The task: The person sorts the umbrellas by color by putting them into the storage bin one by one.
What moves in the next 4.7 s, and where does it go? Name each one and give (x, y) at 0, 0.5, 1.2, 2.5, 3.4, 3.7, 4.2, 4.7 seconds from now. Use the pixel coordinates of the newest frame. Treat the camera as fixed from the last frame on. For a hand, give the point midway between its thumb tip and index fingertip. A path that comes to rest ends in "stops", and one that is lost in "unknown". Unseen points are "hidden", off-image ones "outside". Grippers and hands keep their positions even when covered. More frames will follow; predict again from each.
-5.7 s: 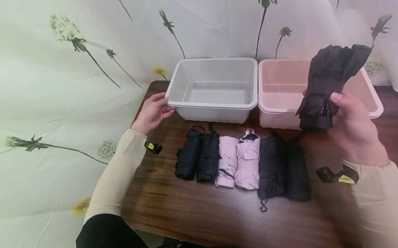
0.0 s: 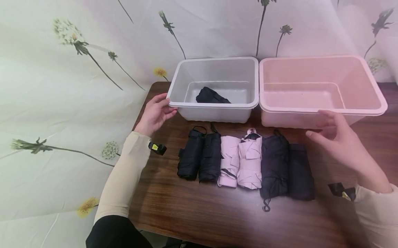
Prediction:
slim black sleeved umbrella: (301, 172) (301, 172) (300, 172) (303, 170) (306, 165) (308, 160) (309, 147) (316, 137)
right hand: (306, 123) (294, 148) (289, 158) (293, 163) (295, 157) (295, 156) (298, 151) (306, 141)

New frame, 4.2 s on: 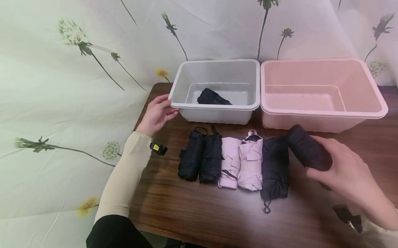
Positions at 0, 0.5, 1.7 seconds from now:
slim black sleeved umbrella: (310, 149) (317, 139) (322, 82)
right hand: (299, 153) (307, 143) (302, 89)

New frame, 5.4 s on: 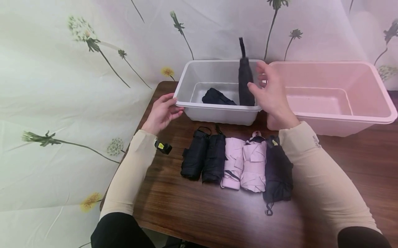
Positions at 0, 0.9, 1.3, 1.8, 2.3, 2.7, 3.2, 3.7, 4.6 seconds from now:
slim black sleeved umbrella: (246, 83) (244, 98) stops
right hand: (244, 73) (268, 75) (286, 84) (284, 121) (277, 148) (273, 152) stops

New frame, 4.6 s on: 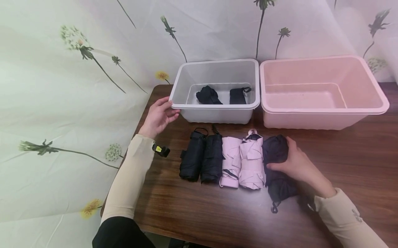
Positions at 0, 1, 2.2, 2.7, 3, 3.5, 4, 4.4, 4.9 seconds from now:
bulky black folded umbrella: (279, 169) (286, 170) (291, 153) (297, 130) (296, 112) (291, 94) (278, 81) (265, 73) (255, 69)
right hand: (269, 150) (276, 149) (282, 136) (291, 116) (292, 103) (285, 86) (273, 73) (261, 65) (250, 64)

